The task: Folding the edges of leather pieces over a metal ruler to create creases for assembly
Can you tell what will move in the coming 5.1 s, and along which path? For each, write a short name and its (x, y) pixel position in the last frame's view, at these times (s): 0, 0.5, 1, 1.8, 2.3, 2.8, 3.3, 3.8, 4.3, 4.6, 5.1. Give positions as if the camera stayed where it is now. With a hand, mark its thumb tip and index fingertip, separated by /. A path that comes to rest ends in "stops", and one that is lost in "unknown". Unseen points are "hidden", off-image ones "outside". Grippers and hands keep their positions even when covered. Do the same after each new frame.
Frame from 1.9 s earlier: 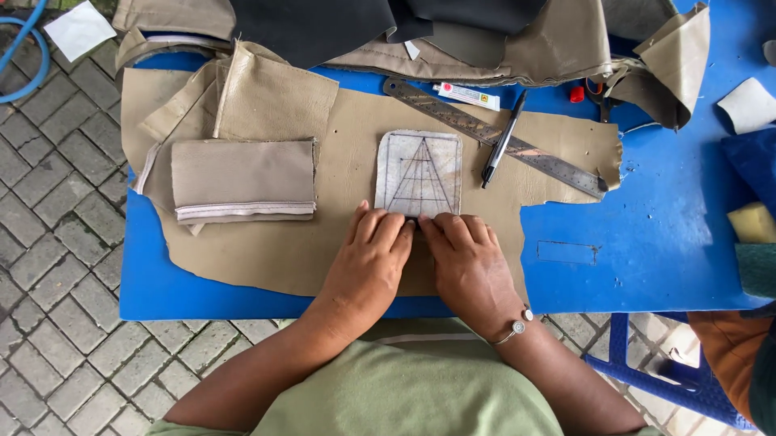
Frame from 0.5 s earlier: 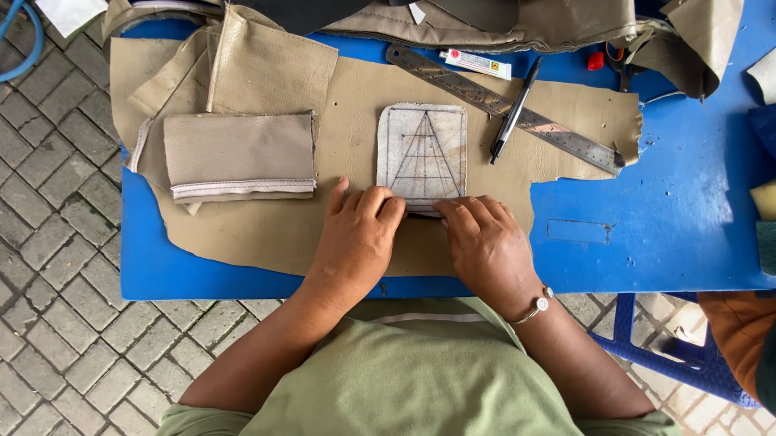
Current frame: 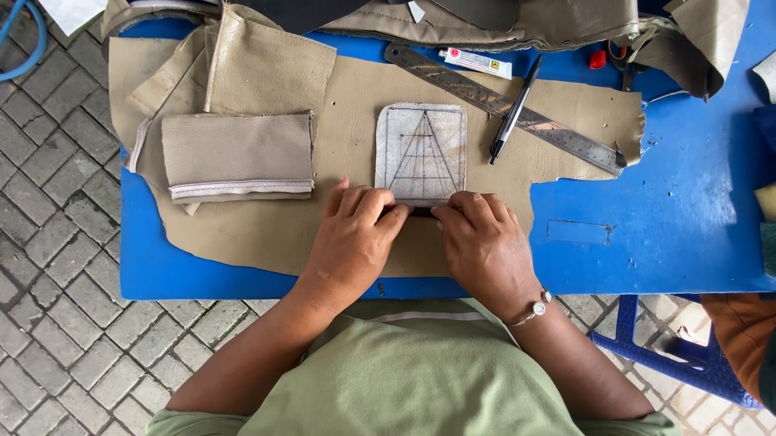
left hand: (395, 222)/(402, 212) (395, 214)/(403, 204) (393, 205)/(397, 200) (407, 238)/(417, 213) (405, 221)/(414, 199) (396, 199)/(406, 192) (407, 209)/(411, 203) (394, 186)/(404, 183) (402, 204)/(410, 187) (398, 212)/(408, 182) (407, 220)/(409, 175)
right hand: (443, 220)/(441, 215) (448, 213)/(441, 210) (455, 202)/(443, 201) (436, 235)/(431, 203) (442, 217)/(431, 195) (442, 202)/(439, 196) (446, 199)/(438, 194) (447, 193)/(444, 189) (446, 220)/(438, 191) (422, 230)/(441, 181) (410, 238)/(440, 180)

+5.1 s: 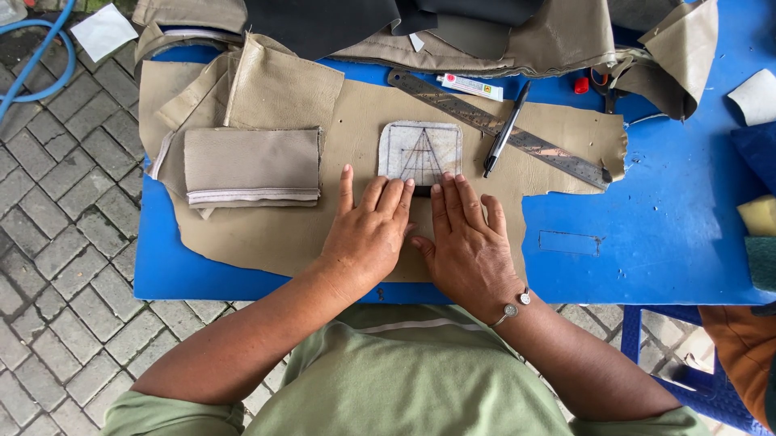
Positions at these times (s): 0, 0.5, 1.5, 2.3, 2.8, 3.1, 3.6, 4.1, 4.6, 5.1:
small leather piece with triangle markings: (420, 159) (420, 155) (422, 147) (420, 138) (422, 142) (422, 141) (418, 132) (421, 137) (423, 127) (423, 130)
left hand: (407, 226)/(409, 184) (406, 244)/(416, 189) (410, 223)/(417, 162) (416, 212)/(416, 149) (413, 216)/(418, 151) (417, 223)/(416, 162) (420, 202)/(415, 140) (418, 220)/(416, 157) (421, 200)/(417, 138) (422, 183)/(416, 120)
right hand: (409, 242)/(437, 188) (409, 251)/(427, 193) (404, 228)/(429, 171) (405, 201)/(427, 145) (411, 214)/(427, 162) (410, 209)/(427, 157) (410, 184)/(427, 136) (410, 202)/(426, 153) (410, 186)/(429, 137) (407, 163)/(428, 118)

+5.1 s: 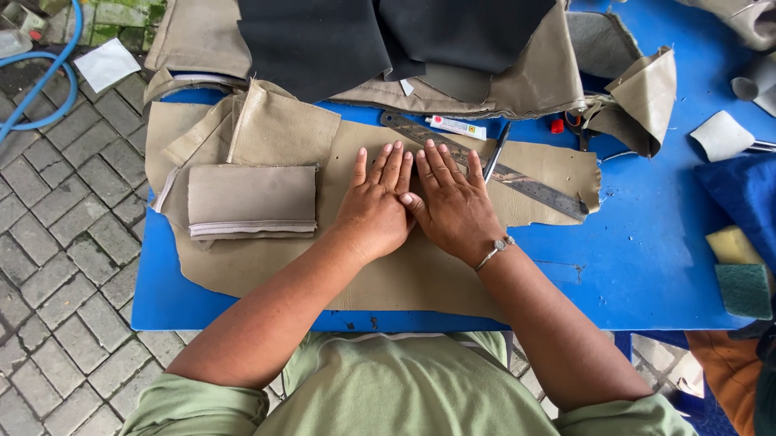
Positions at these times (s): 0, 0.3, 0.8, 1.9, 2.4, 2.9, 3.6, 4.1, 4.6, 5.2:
small leather piece with triangle markings: (413, 167) (414, 163) (415, 171) (413, 188) (411, 195) (412, 201) (411, 212) (412, 208) (415, 199) (417, 203)
left hand: (414, 215)/(408, 158) (418, 203)/(407, 147) (412, 235)/(409, 178) (412, 250)/(408, 201) (408, 268)/(413, 216) (419, 300)/(412, 243) (418, 338)/(420, 278) (416, 335)/(413, 268) (416, 322)/(414, 256) (422, 278)/(421, 260)
right hand: (399, 198)/(418, 156) (400, 182)/(420, 142) (402, 226)/(419, 175) (425, 240)/(418, 210) (424, 277)/(417, 231) (419, 275)/(420, 233) (419, 311)/(419, 265) (418, 302)/(419, 260) (425, 275)/(421, 241) (424, 248)/(424, 247)

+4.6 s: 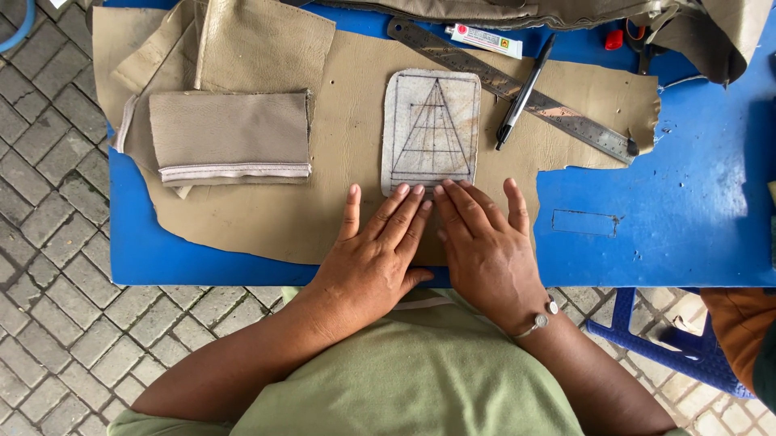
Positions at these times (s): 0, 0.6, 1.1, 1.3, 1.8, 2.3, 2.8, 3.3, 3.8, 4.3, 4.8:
left hand: (427, 279)/(427, 207) (436, 233)/(435, 212) (426, 242)/(424, 208) (419, 246)/(422, 211) (416, 248)/(424, 199) (409, 204)/(416, 193) (408, 202)/(418, 193) (411, 233)/(431, 200) (407, 218)/(426, 194) (411, 200)/(420, 189) (406, 233)/(431, 180)
right hand: (439, 229)/(436, 189) (440, 197)/(440, 195) (434, 233)/(425, 206) (440, 234)/(429, 202) (444, 222)/(432, 194) (449, 196)/(441, 194) (434, 228)/(426, 214) (435, 226)/(430, 210) (451, 209)/(440, 192) (454, 206)/(444, 193) (425, 238)/(431, 187)

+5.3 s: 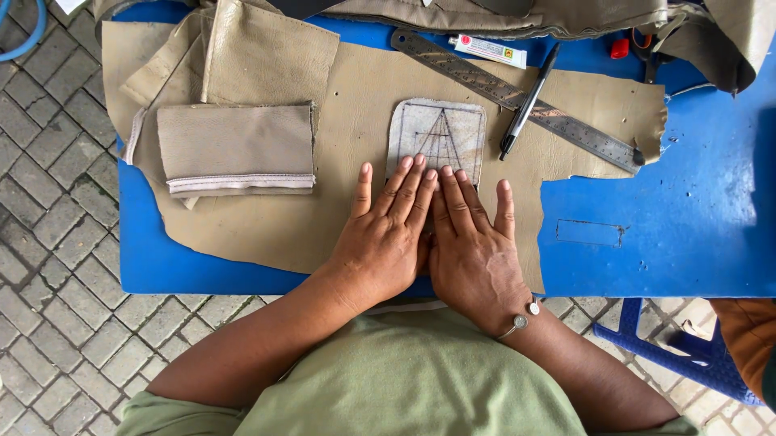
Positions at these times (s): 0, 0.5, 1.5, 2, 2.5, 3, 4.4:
small leather piece with triangle markings: (436, 143) (439, 136) (437, 131) (441, 134) (437, 132) (438, 125) (443, 124)
left hand: (406, 241)/(432, 175) (429, 224)/(431, 157) (418, 234)/(432, 155) (418, 222)/(433, 135) (416, 235)/(427, 158) (430, 208)/(429, 129) (425, 201)/(430, 119)
right hand: (439, 244)/(436, 184) (439, 227)/(441, 162) (413, 232)/(443, 161) (412, 230)/(444, 162) (409, 231)/(444, 160) (415, 191)/(448, 129) (417, 199)/(448, 136)

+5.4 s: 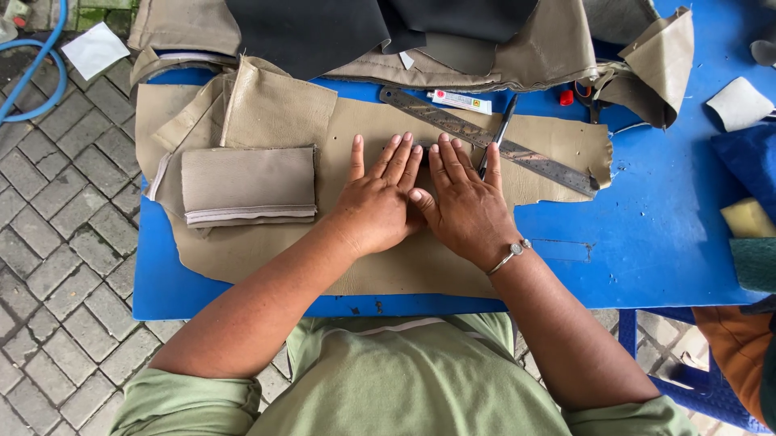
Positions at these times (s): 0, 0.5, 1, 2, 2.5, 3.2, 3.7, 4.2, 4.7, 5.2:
small leather piece with triangle markings: (426, 156) (424, 149) (421, 156) (431, 173) (433, 153) (423, 163) (421, 179) (420, 179) (406, 195) (418, 171)
left hand: (419, 221)/(418, 151) (425, 200)/(417, 129) (413, 190)/(420, 161) (408, 201)/(414, 154) (410, 174)/(425, 126) (401, 155)/(414, 109) (394, 162)/(408, 143) (405, 150)/(412, 144) (395, 148)/(410, 128) (396, 130)/(405, 120)
right hand: (405, 194)/(433, 150) (404, 172)/(431, 125) (418, 210)/(426, 156) (446, 176)/(443, 140) (458, 134)/(452, 125) (446, 132)/(443, 120) (436, 151)/(429, 140) (430, 151)/(429, 140) (435, 159)/(431, 141) (439, 133)/(435, 124)

